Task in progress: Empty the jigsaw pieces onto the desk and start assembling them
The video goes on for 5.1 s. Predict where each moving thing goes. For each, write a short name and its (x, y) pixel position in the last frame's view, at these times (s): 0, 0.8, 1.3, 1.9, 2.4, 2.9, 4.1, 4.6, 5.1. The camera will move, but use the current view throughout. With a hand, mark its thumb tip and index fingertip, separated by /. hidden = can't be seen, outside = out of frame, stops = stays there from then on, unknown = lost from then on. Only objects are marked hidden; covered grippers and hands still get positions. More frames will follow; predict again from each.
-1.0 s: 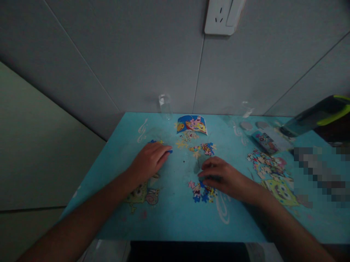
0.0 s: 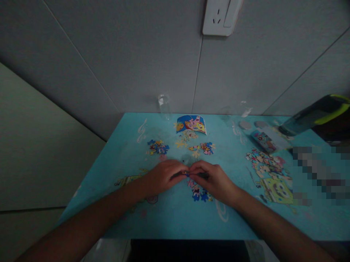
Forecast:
pink patterned jigsaw piece: hidden (197, 179) (201, 167) (201, 173) hidden hidden hidden hidden hidden
blue and pink jigsaw piece: hidden hidden hidden (197, 177) (198, 178) (193, 174) (167, 148) hidden hidden
left hand: (186, 178)/(188, 172) (188, 186)/(193, 178) (191, 184)/(192, 183) (189, 181)/(191, 177) (190, 182)/(189, 178) (189, 180)/(189, 178) (167, 154)/(168, 154) (166, 152)/(169, 150) (171, 158)/(174, 157)
right hand: (191, 177)/(190, 172) (203, 188)/(196, 179) (204, 169)/(202, 169) (203, 174)/(201, 176) (201, 182)/(197, 177) (196, 176)/(197, 174) (215, 156)/(207, 152) (222, 179)/(217, 174) (217, 176)/(214, 177)

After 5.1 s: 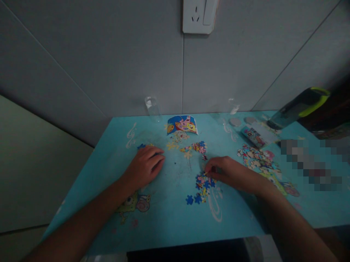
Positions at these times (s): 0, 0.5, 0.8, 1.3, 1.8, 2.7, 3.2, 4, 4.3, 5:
yellow jigsaw piece: (205, 174) (202, 161) (203, 163) (202, 161) (201, 164) (201, 165) (181, 175) hidden hidden hidden
pink and white jigsaw piece: hidden hidden hidden hidden hidden hidden hidden hidden (196, 179) (203, 169)
left hand: (162, 161)/(166, 160) (162, 162)/(166, 160) (162, 162)/(166, 160) (163, 163)/(166, 161) (163, 163)/(167, 161) (166, 165)/(170, 163) (175, 176)/(177, 177) (158, 156)/(161, 154) (158, 157)/(162, 155) (161, 159)/(165, 157)
right hand: (209, 175)/(206, 177) (207, 162)/(203, 163) (208, 169)/(205, 168) (206, 164)/(203, 166) (206, 165)/(203, 167) (205, 166)/(202, 167) (188, 182)/(184, 180) (202, 180)/(201, 181) (198, 183)/(194, 176) (202, 169)/(201, 167)

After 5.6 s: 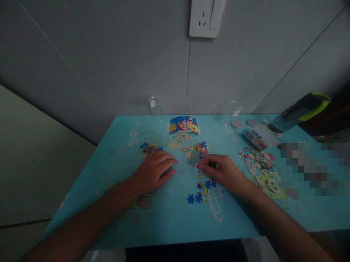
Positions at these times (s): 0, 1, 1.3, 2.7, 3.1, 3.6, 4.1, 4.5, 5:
multicolored jigsaw piece: hidden (200, 176) (199, 171) (205, 156) hidden hidden hidden hidden hidden
pair of blue jigsaw pieces: (195, 198) (195, 198) (195, 198) (186, 200) hidden hidden hidden hidden hidden
blue and yellow jigsaw piece: hidden hidden hidden hidden (200, 192) (201, 183) (201, 186) (201, 194) hidden
left hand: (175, 171)/(177, 164) (159, 155)/(158, 150) (163, 159)/(166, 155) (188, 205)/(189, 199) (173, 174)/(176, 173) (155, 149)/(159, 143) (158, 152)/(158, 143) (159, 153)/(160, 145) (159, 154)/(162, 146)
right hand: (199, 167)/(198, 169) (203, 179)/(202, 175) (203, 174)/(204, 175) (208, 158)/(205, 151) (206, 200)/(198, 193) (205, 185)/(203, 186) (206, 188)/(202, 185) (206, 194)/(201, 195) (212, 177)/(209, 174)

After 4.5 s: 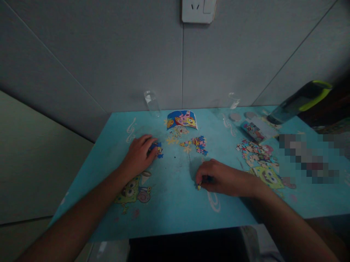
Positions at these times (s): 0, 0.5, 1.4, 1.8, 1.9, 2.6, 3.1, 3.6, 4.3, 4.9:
blue patterned jigsaw piece: hidden (209, 177) (209, 177) (206, 179) (206, 180) (209, 187) (209, 189) (200, 158) hidden hidden
yellow and blue jigsaw piece: hidden (209, 188) (209, 188) (209, 188) (209, 188) (209, 188) (210, 196) (203, 179) (198, 165) (200, 165)
right hand: (204, 186)/(199, 188) (210, 170)/(207, 167) (211, 178)/(208, 177) (210, 180)/(206, 180) (210, 181)/(206, 180) (216, 193)/(205, 187) (211, 198)/(205, 195) (201, 171)/(200, 170) (196, 172)/(194, 164) (219, 176)/(215, 166)

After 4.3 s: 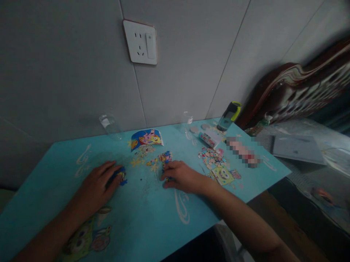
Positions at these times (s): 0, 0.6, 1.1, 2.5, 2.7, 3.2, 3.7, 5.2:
pile of multicolored jigsaw pieces: (165, 159) (165, 159) (165, 159) (160, 166) (167, 168) (167, 168) (162, 168) (171, 156)
left hand: (122, 177)/(123, 167) (122, 176)/(124, 166) (120, 176)/(124, 166) (133, 183)/(127, 163) (132, 182)/(127, 163) (124, 178)/(124, 162) (123, 177)/(124, 162) (129, 184)/(130, 164)
right hand: (165, 188)/(162, 181) (186, 186)/(182, 177) (182, 188)/(178, 189) (155, 167)/(149, 163) (160, 155)/(158, 154) (153, 150)/(157, 154) (153, 175)/(148, 159) (167, 157)/(163, 148)

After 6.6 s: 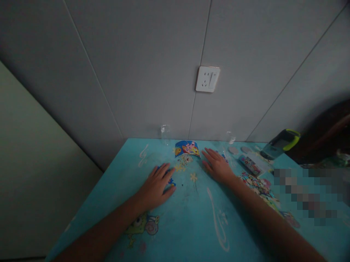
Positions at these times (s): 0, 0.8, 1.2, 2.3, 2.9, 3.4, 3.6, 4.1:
cartoon puzzle reference picture: (187, 148) (190, 153) (191, 152) (190, 157) stops
pile of mostly blue jigsaw pieces: (168, 178) (177, 184) (186, 193) (182, 190) stops
left hand: (173, 187)/(175, 170) (179, 191)/(183, 178) (185, 199)/(191, 185) (179, 190)/(182, 179) (174, 180)/(177, 170) stops
right hand: (204, 162)/(202, 152) (190, 168)/(187, 157) (196, 187)/(190, 177) (188, 175)/(186, 164) (185, 180)/(184, 164) (186, 177)/(185, 164) stops

